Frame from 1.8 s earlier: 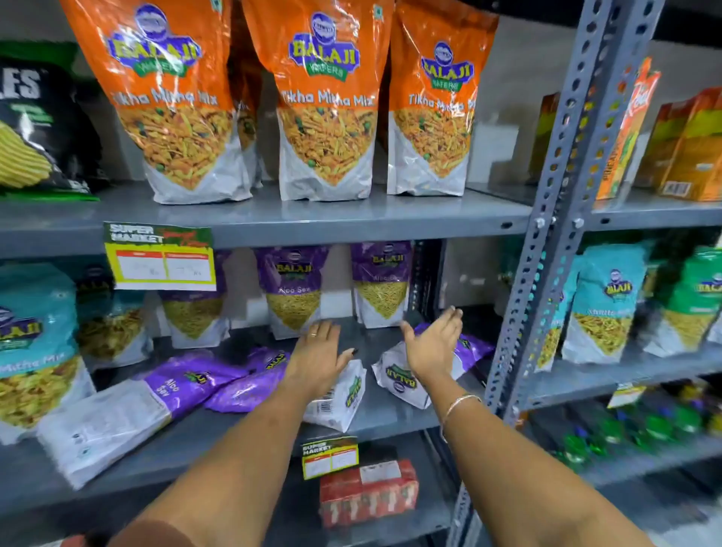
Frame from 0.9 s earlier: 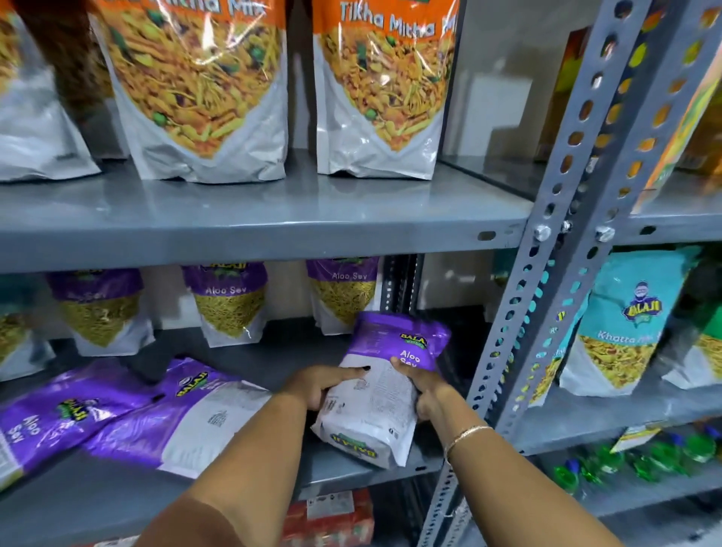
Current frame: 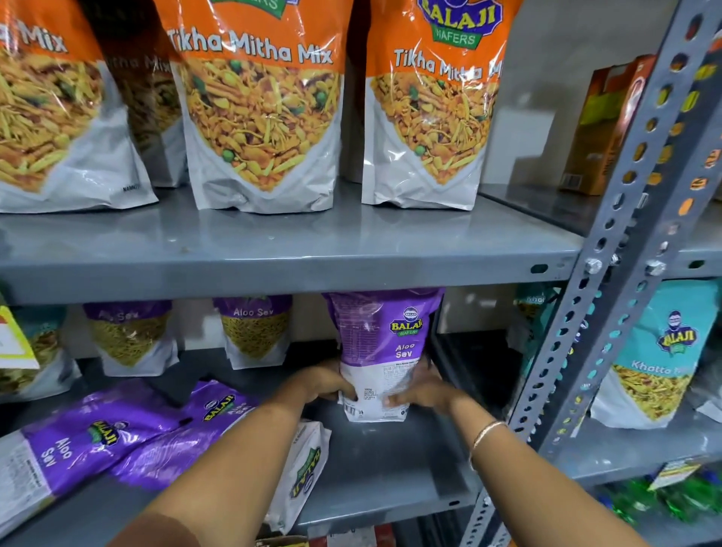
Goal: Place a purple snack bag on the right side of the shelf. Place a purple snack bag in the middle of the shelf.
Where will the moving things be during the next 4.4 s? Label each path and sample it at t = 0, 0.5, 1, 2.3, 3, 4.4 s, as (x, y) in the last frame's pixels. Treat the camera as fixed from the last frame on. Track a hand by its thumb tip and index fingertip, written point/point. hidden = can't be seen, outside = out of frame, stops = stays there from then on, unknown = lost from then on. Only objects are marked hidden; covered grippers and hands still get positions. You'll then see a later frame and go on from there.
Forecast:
purple Balaji Aloo Sev bag: (380, 352) (367, 359) (391, 357) (384, 357) (412, 390) (428, 384)
purple Balaji Aloo Sev bag: (214, 442) (214, 442) (214, 442) (214, 442) (214, 442) (255, 403)
left hand: (354, 399)/(360, 385) (370, 390)/(373, 374) (357, 377)/(342, 341) (368, 407)/(366, 370) (389, 463)/(379, 408) (240, 409)/(234, 397)
right hand: (373, 406)/(405, 363) (344, 419)/(393, 350) (409, 397)/(408, 362) (381, 401)/(385, 363) (402, 455)/(402, 423) (254, 406)/(263, 398)

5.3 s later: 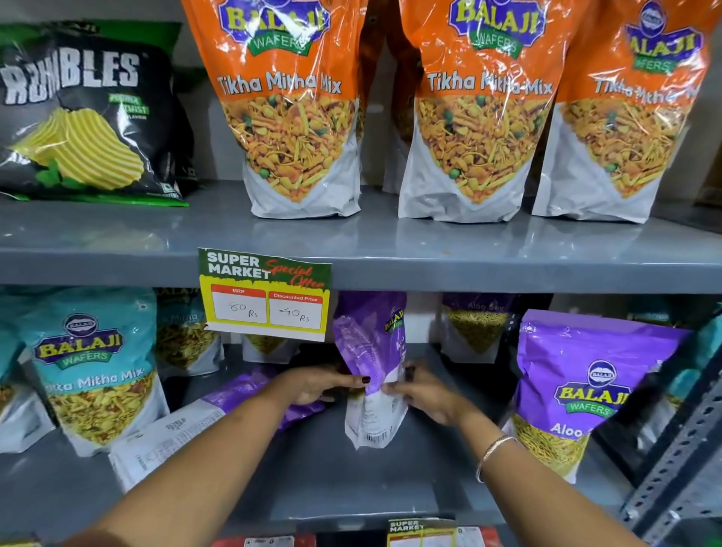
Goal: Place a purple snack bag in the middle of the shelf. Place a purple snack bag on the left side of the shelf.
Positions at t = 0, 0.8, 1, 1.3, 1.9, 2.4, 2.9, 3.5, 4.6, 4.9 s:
purple Balaji Aloo Sev bag: (373, 367) (390, 359) (390, 361) (390, 360) (402, 402) (410, 411) stops
purple Balaji Aloo Sev bag: (197, 429) (197, 429) (197, 429) (197, 429) (197, 429) (197, 429) (241, 431) (240, 441) (251, 359) (248, 362)
left hand: (379, 385)/(370, 383) (369, 387)/(364, 362) (372, 389)/(365, 363) (376, 393)/(367, 359) (394, 452)/(367, 394) (376, 462)/(343, 413) (237, 404)/(215, 382) (221, 409)/(214, 411) (225, 400)/(234, 381) (207, 411)/(242, 393)
right hand: (378, 394)/(394, 373) (402, 399)/(402, 362) (390, 391)/(394, 359) (391, 388)/(396, 358) (405, 437)/(411, 397) (424, 491)/(444, 480) (266, 439)/(290, 470) (239, 409)/(240, 414) (245, 382)/(293, 356) (200, 408)/(277, 362)

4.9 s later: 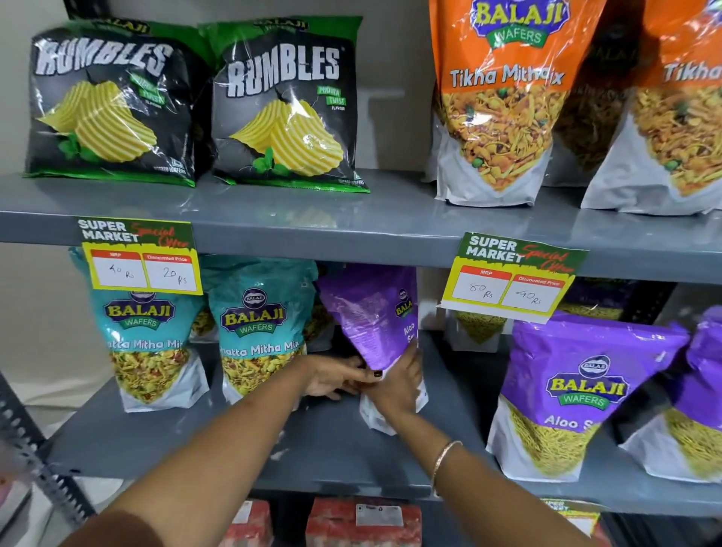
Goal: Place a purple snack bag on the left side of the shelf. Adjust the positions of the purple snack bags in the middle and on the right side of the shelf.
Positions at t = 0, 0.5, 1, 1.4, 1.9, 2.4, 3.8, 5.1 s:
purple Balaji Aloo Sev bag: (571, 397) (571, 397) (571, 397) (571, 397) (571, 397) (571, 397) (571, 397) (544, 379)
purple Balaji Aloo Sev bag: (380, 342) (400, 346) (394, 346) (393, 347) (395, 363) (391, 383) (372, 380) (372, 380)
left hand: (389, 383)/(381, 370) (372, 380)/(361, 342) (379, 390)/(375, 353) (375, 389)/(371, 358) (374, 416)/(364, 376) (373, 456)/(349, 403) (416, 483)/(396, 498) (518, 462)/(480, 423)
right hand: (349, 381)/(410, 344) (429, 377)/(430, 359) (400, 394)/(407, 346) (400, 394)/(404, 361) (394, 417)/(407, 376) (396, 457)/(414, 409) (517, 517)/(526, 515) (557, 469)/(560, 428)

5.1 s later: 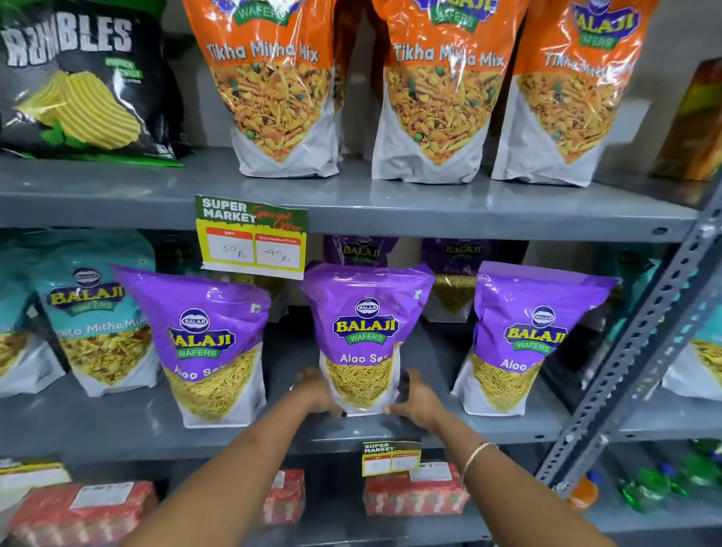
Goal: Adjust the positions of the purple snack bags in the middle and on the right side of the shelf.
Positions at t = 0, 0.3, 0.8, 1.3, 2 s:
purple Balaji Aloo Sev bag: (522, 341) (522, 341) (507, 340) (508, 333) (548, 338)
left hand: (345, 411)/(325, 382) (383, 439)/(372, 452) (501, 405)/(459, 363) (511, 394)/(467, 360) (507, 332)/(498, 302)
right hand: (386, 415)/(402, 382) (457, 428)/(470, 432) (502, 408)/(510, 376) (512, 401)/(512, 368) (564, 294)/(601, 256)

